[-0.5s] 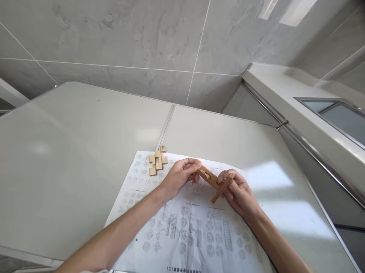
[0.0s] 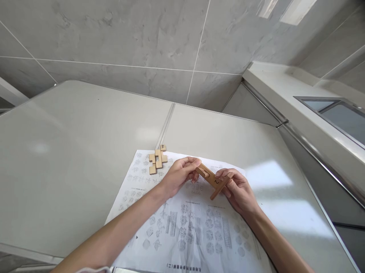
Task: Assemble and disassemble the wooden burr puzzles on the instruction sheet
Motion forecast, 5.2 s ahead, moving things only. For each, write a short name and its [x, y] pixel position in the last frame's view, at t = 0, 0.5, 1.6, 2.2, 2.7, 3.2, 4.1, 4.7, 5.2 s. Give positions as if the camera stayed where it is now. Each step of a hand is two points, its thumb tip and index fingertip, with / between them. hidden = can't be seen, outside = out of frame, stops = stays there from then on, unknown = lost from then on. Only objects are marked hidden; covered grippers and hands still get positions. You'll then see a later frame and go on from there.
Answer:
dark wooden burr puzzle: [213, 181] [213, 181] [216, 180] [215, 180] [214, 179] [206, 171] [198, 165] [197, 162] [198, 166]
left hand: [204, 160]/[201, 165] [204, 160]/[200, 165] [204, 161]/[201, 165] [203, 161]/[200, 165] [205, 165]/[200, 169] [204, 163]/[193, 169] [197, 158]/[191, 162] [196, 155]/[192, 158] [197, 154]/[196, 155]
right hand: [226, 179]/[222, 182] [223, 183]/[221, 180] [228, 178]/[225, 179] [227, 177]/[225, 175] [224, 174]/[224, 172] [214, 160]/[213, 160] [198, 148]/[203, 155] [199, 145]/[205, 154] [198, 154]/[203, 158]

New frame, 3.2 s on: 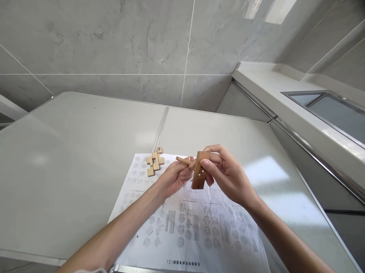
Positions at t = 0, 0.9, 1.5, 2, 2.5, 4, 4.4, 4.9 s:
dark wooden burr puzzle: [198, 169] [190, 165] [190, 162] [191, 165] [191, 164] [187, 163] [188, 163] [190, 166]
left hand: [196, 162]/[187, 168] [190, 158]/[185, 162] [189, 156]/[186, 158] [189, 154]/[190, 156] [182, 147]/[194, 147] [178, 152]/[184, 149] [180, 151]/[188, 152] [184, 154]/[192, 156]
right hand: [203, 159]/[203, 159] [187, 149]/[193, 155] [188, 146]/[195, 153] [189, 154]/[195, 158] [192, 157]/[196, 158] [195, 162]/[196, 167] [195, 159]/[194, 163] [196, 161]/[193, 167]

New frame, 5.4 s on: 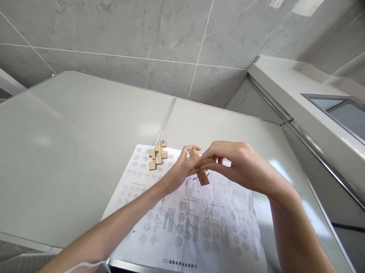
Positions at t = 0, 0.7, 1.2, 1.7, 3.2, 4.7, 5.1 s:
dark wooden burr puzzle: [200, 167] [240, 163] [241, 162] [240, 161] [243, 159] stops
light notched wooden piece: [152, 159] [152, 159] [152, 159] [152, 159] [158, 154] [156, 157] [183, 171]
light notched wooden piece marked 2: [159, 155] [159, 155] [159, 155] [159, 155] [166, 152] [166, 156] [193, 170]
light notched wooden piece marked 3: [164, 149] [164, 149] [164, 149] [164, 149] [166, 146] [170, 155] [198, 171]
left hand: [200, 153]/[201, 152] [200, 153]/[200, 149] [202, 154]/[201, 151] [204, 156]/[200, 152] [175, 161]/[172, 139] [175, 167]/[170, 145] [199, 184]/[203, 163]
right hand: [206, 162]/[201, 168] [244, 156]/[253, 166] [248, 154]/[251, 161] [247, 152]/[247, 156] [284, 165]/[265, 157] unknown

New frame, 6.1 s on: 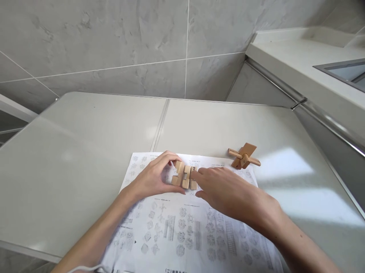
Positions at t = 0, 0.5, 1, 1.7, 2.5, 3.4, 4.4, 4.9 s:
light notched wooden piece: [178, 174] [174, 161] [169, 154] [173, 161] [182, 159] [181, 167] [180, 165] [177, 163]
light notched wooden piece marked 3: [193, 179] [191, 179] [194, 172] [186, 163] [182, 163] [181, 163] [181, 160] [178, 158]
left hand: [187, 193]/[182, 165] [182, 172]/[179, 150] [169, 154]/[177, 157] [173, 156]/[183, 158] [186, 172]/[191, 170] [186, 182]/[186, 155] [185, 181]/[183, 156] [182, 176]/[180, 153]
right hand: [204, 191]/[204, 193] [193, 191]/[200, 192] [205, 181]/[205, 189] [202, 166]/[200, 173] [197, 166]/[192, 166] [191, 162]/[192, 161] [193, 161]/[192, 171] [188, 159]/[189, 166]

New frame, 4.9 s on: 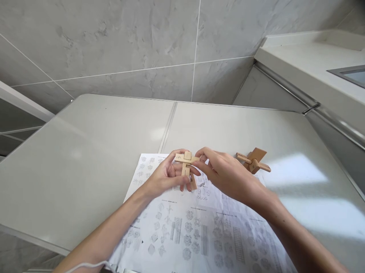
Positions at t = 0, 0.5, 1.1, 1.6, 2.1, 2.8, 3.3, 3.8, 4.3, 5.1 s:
light notched wooden piece: [186, 165] [177, 155] [173, 151] [176, 153] [181, 157] [180, 156] [184, 162] [181, 163] [180, 163] [222, 164]
light notched wooden piece marked 2: [193, 184] [191, 176] [189, 180] [193, 172] [194, 165] [184, 160] [182, 163] [182, 156] [181, 159] [222, 165]
light notched wooden piece marked 3: [187, 159] [177, 151] [174, 147] [175, 148] [181, 153] [179, 152] [183, 157] [180, 155] [178, 160] [223, 162]
left hand: [191, 177]/[189, 155] [181, 164]/[181, 146] [177, 157]/[177, 144] [184, 164]/[176, 143] [188, 172]/[180, 146] [189, 172]/[178, 146] [192, 178]/[182, 150] [187, 176]/[180, 149] [182, 176]/[186, 148] [178, 159]/[181, 152]
right hand: [197, 161]/[198, 168] [190, 182]/[198, 181] [195, 178]/[202, 186] [196, 171]/[196, 176] [189, 160]/[193, 169] [187, 154]/[191, 172] [183, 159]/[192, 177] [185, 156]/[187, 162] [185, 160]/[194, 180] [224, 165]/[223, 176]

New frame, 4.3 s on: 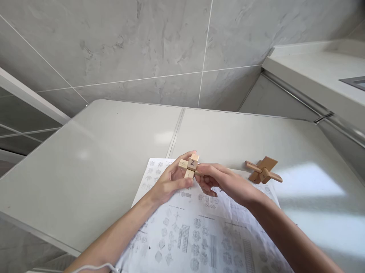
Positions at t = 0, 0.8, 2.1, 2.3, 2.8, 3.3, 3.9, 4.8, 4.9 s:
light notched wooden piece: [191, 168] [233, 171] [242, 173] stops
light notched wooden piece marked 2: [193, 165] [233, 172] [243, 171] stops
light notched wooden piece marked 3: [189, 165] [234, 169] [242, 173] stops
left hand: [193, 181]/[196, 154] [188, 164]/[191, 157] [188, 170]/[171, 173] stops
right hand: [196, 165]/[205, 185] [235, 172]/[233, 183] [222, 187]/[224, 195] stops

